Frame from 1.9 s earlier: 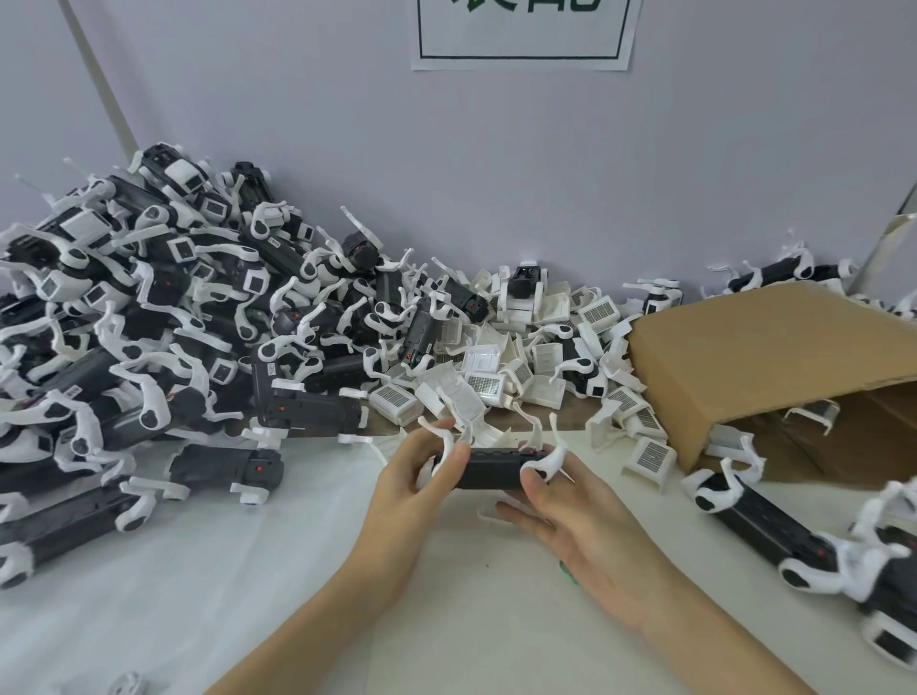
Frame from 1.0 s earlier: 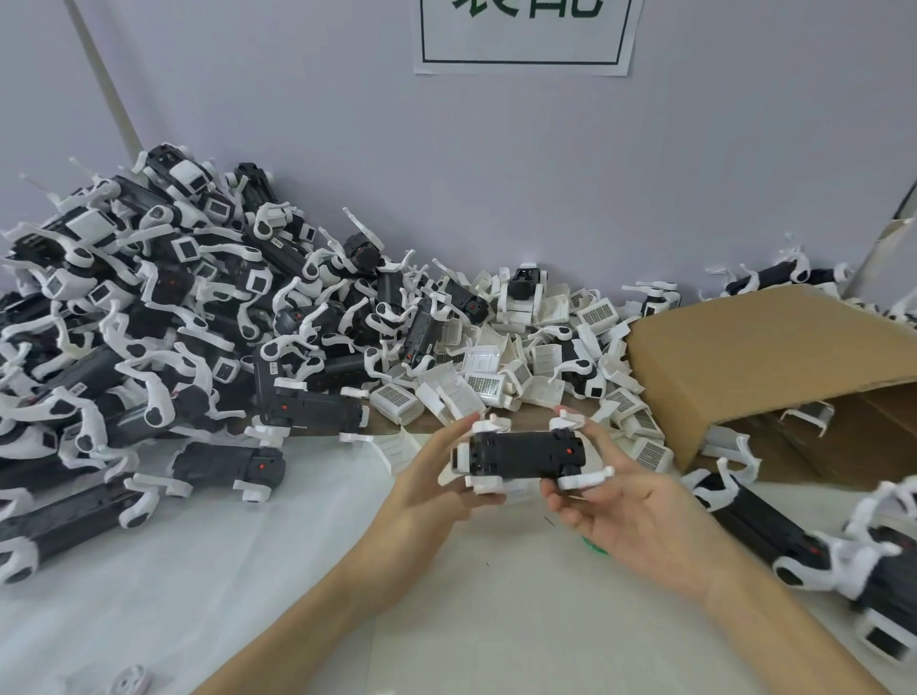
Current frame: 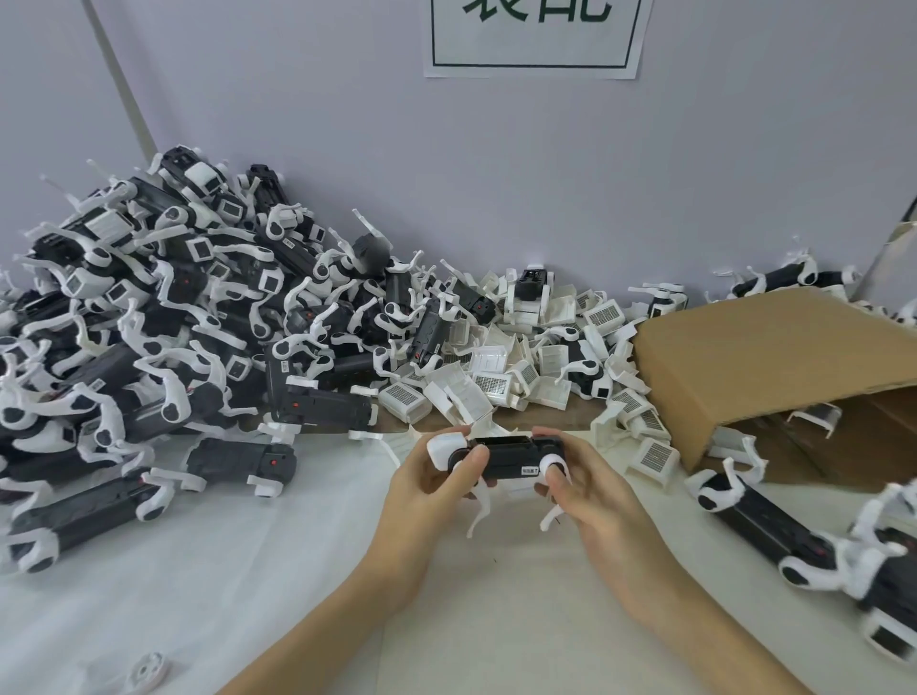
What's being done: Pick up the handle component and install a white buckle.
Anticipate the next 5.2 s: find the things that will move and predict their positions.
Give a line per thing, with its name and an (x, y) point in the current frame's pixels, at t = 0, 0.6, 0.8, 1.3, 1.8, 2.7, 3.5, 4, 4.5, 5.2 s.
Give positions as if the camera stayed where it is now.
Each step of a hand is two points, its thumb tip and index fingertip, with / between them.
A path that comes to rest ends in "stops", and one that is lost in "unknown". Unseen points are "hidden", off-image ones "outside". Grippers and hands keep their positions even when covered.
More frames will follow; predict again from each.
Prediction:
black and white robot dog body (handle component): (504, 457) (530, 472) (531, 471) (508, 474) (502, 450) (518, 443) (465, 455) (459, 485) (457, 477) (462, 476)
white vented buckle cover: (489, 428) (489, 428) (489, 428) (489, 428) (489, 428) (489, 428) (489, 428) (489, 428) (483, 437) (520, 425)
left hand: (480, 449)/(479, 436) (539, 463)/(534, 429) (505, 427)/(530, 424) (484, 502)/(492, 426) (485, 454)/(476, 429) (469, 396)/(492, 446) (399, 386)/(439, 413) (411, 436)/(426, 460) (409, 445)/(427, 457) (409, 444)/(430, 458)
right hand: (544, 470)/(531, 436) (532, 497)/(521, 444) (528, 493)/(524, 437) (507, 525)/(527, 441) (548, 468)/(552, 416) (569, 462)/(523, 459) (503, 499)/(510, 422) (516, 446)/(495, 426) (499, 446)/(503, 426) (532, 429)/(540, 433)

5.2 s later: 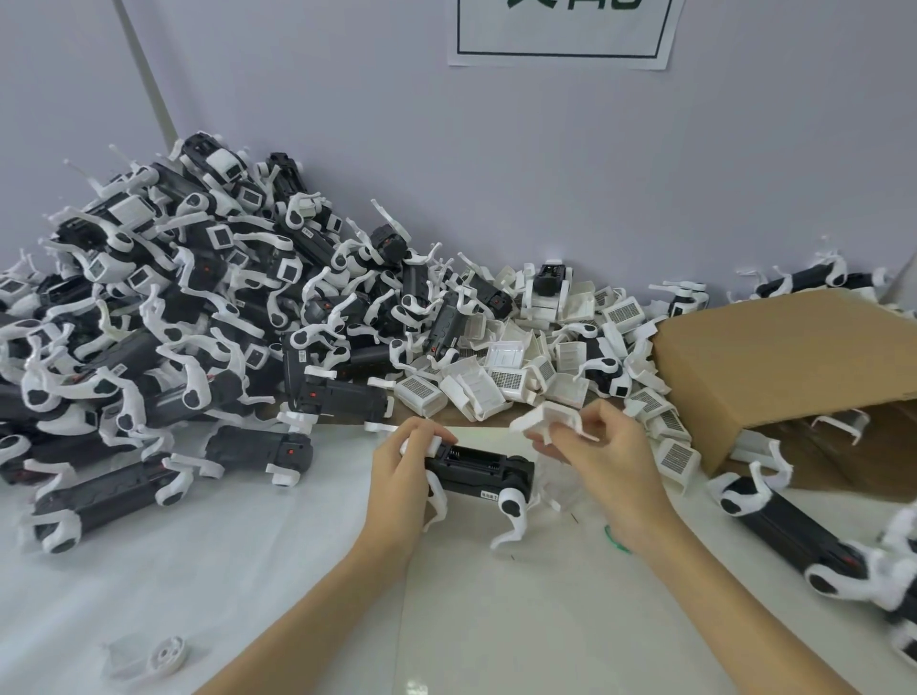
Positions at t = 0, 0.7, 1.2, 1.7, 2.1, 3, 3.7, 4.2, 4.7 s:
black and white robot dog body (handle component): (480, 471) (486, 485) (481, 487) (494, 495) (508, 452) (524, 481) (521, 452) (491, 445) (757, 214)
white vented buckle cover: (549, 421) (486, 464) (479, 474) (499, 490) (519, 468) (537, 470) (515, 450) (501, 436) hidden
left hand: (427, 437)/(449, 453) (451, 421)/(462, 456) (450, 415)/(460, 448) (486, 446)/(480, 442) (505, 470)/(491, 418) (520, 482)/(510, 425) (519, 434)/(529, 415) (473, 427)/(465, 412) (433, 415)/(459, 436)
right hand: (552, 426)/(560, 430) (489, 492)/(483, 455) (485, 498)/(479, 477) (501, 480)/(505, 504) (507, 484)/(515, 436) (545, 436)/(518, 456) (537, 477)/(510, 421) (528, 456)/(516, 437) (765, 285)/(661, 295)

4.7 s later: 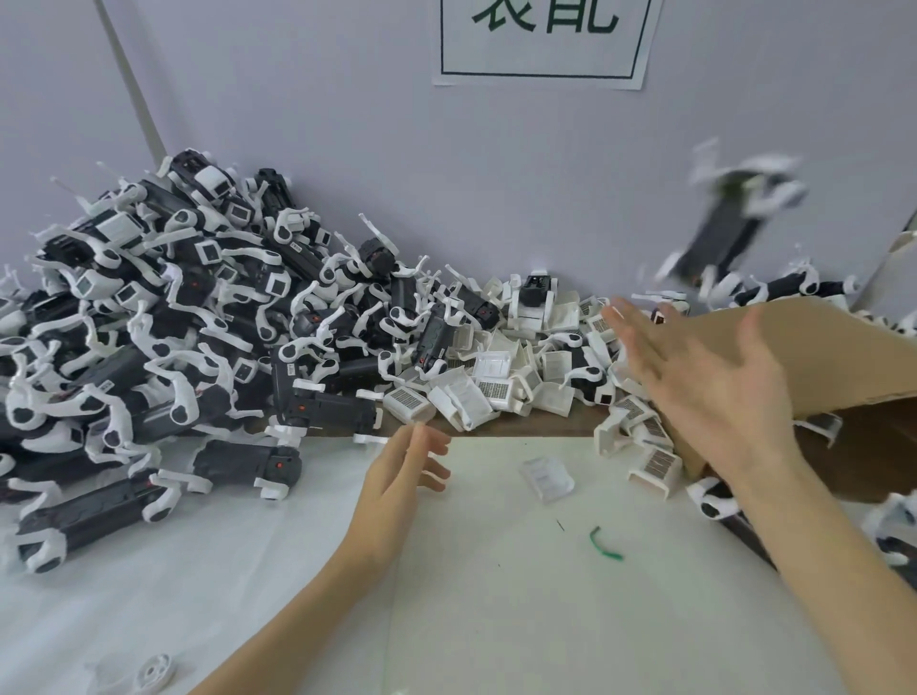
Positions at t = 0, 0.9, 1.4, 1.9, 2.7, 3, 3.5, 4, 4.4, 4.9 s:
black and white robot dog body (handle component): (433, 341) (439, 332) (482, 484) (511, 510) (514, 470) (516, 476) (511, 483) (505, 459) (510, 471) (523, 472)
left hand: (420, 426)/(447, 446) (419, 356)/(435, 361) (475, 437)/(500, 438) (527, 455)/(545, 455) (486, 469)/(482, 432) (474, 509)/(490, 435) (475, 462)/(489, 458) (474, 478)/(481, 447) (501, 493)/(503, 461) (488, 459)/(512, 467)
right hand: (734, 296)/(638, 306) (602, 436)/(562, 443) (569, 440)/(531, 449) (530, 468)/(492, 470) (553, 454)/(526, 437) (585, 426)/(527, 451) (532, 470)/(532, 458) (584, 443)/(534, 446) (527, 503)/(517, 470) (539, 497)/(537, 459)

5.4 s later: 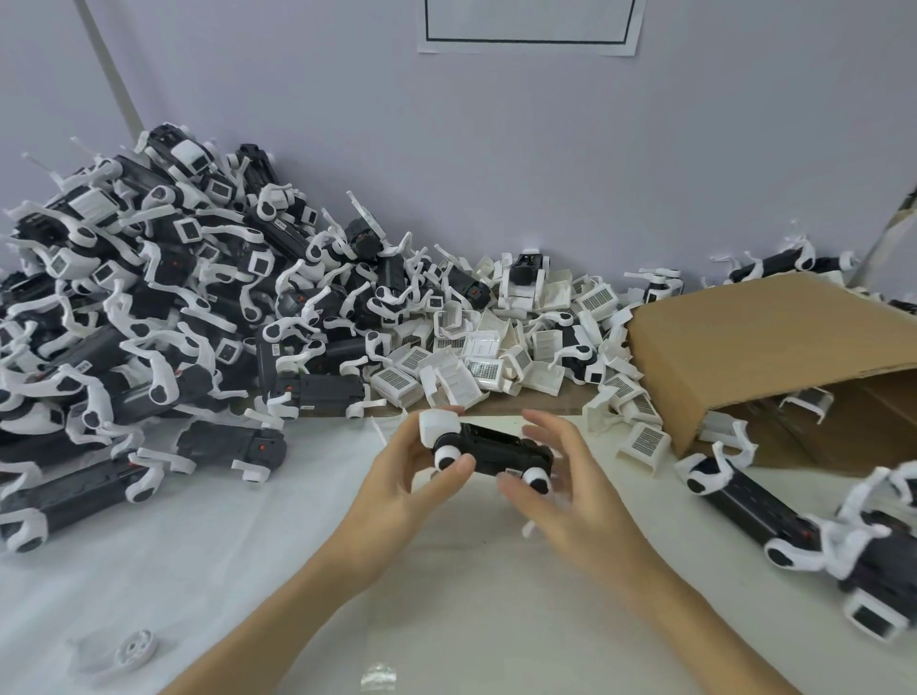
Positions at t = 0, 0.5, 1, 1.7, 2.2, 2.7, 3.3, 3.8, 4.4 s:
black and white robot dog body (handle component): (491, 450) (438, 493) (454, 473) (444, 459) (445, 458) (444, 466) (455, 469) (476, 469) (473, 471)
white vented buckle cover: hidden (540, 446) (540, 446) (521, 415) (509, 410) (452, 438) (457, 458) (477, 466) (482, 476)
left hand: (476, 462)/(468, 427) (353, 392)/(415, 463) (423, 419)/(431, 442) (410, 414)/(415, 444) (411, 415)/(418, 442) (382, 411)/(425, 429) (441, 423)/(440, 425) (452, 441)/(463, 417) (465, 450)/(459, 416)
right hand: (496, 478)/(517, 418) (447, 547)/(473, 463) (473, 492)/(484, 450) (545, 404)/(521, 395) (508, 410)/(500, 377) (447, 458)/(441, 418) (469, 455)/(456, 453) (503, 456)/(475, 422) (485, 472)/(474, 452)

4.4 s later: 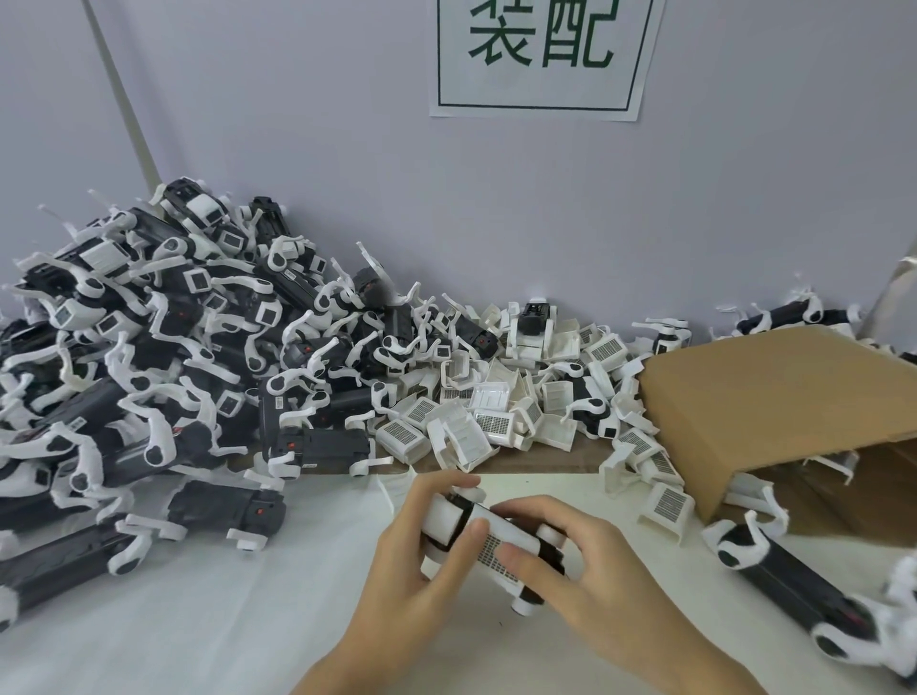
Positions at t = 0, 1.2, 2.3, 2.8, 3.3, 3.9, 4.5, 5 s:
black and white robot dog body (handle component): (491, 546) (495, 522) (492, 507) (503, 510) (518, 505) (525, 492) (666, 340) hidden
white vented buckle cover: (502, 553) (499, 515) (495, 496) (512, 521) (533, 509) (547, 489) hidden hidden
left hand: (482, 522)/(475, 482) (476, 515)/(470, 468) (481, 518)/(472, 472) (495, 503)/(479, 446) (514, 487)/(491, 475) (535, 505)/(505, 487) (420, 462)/(466, 490) (345, 474)/(367, 411)
right hand: (503, 547)/(492, 523) (508, 550)/(507, 494) (531, 518)/(512, 479) (528, 513)/(518, 476) (524, 520)/(522, 462) (535, 509)/(528, 456) (701, 359)/(618, 367) (621, 459)/(571, 469)

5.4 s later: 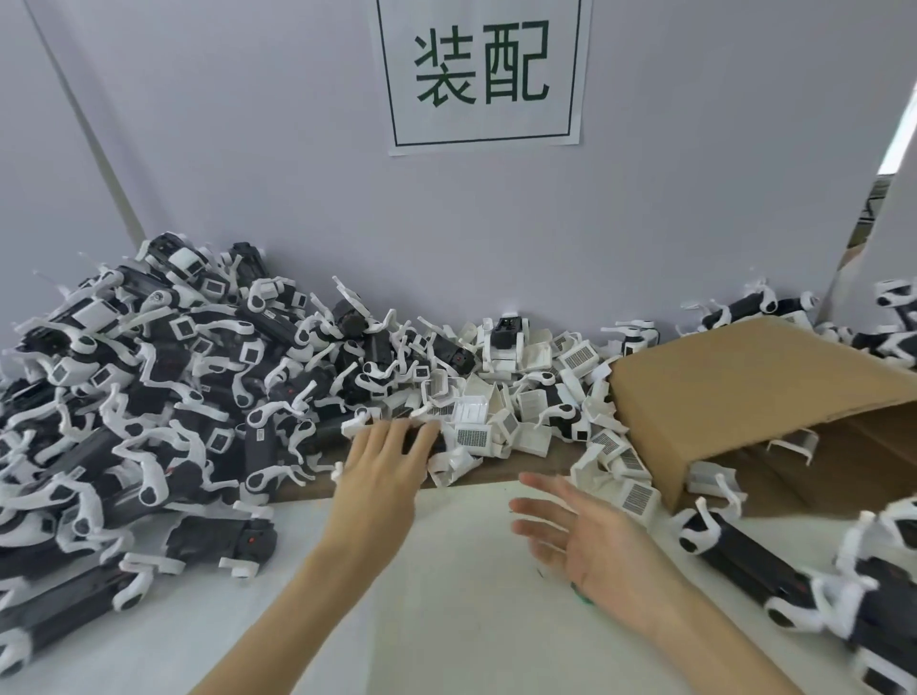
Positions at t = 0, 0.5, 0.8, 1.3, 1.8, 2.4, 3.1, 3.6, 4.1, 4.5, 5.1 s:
black and white robot dog body (handle component): (401, 440) (503, 493) (494, 509) (489, 510) (493, 518) (488, 498) (467, 511) (485, 515) (475, 484) (480, 529) (477, 510)
left hand: (393, 490)/(421, 432) (492, 518)/(466, 439) (475, 521)/(461, 475) (470, 573)/(465, 480) (427, 566)/(450, 473) (450, 506)/(459, 483) (463, 533)/(475, 525) (429, 485)/(474, 484) (441, 507)/(443, 473) (455, 572)/(448, 488) (460, 507)/(450, 507)
right hand: (545, 480)/(515, 478) (541, 486)/(528, 471) (528, 497)/(503, 489) (548, 519)/(519, 466) (530, 507)/(510, 505) (519, 504)/(519, 469) (489, 543)/(486, 487) (504, 538)/(506, 501) (501, 524)/(506, 480) (500, 571)/(508, 487) (534, 491)/(489, 512)

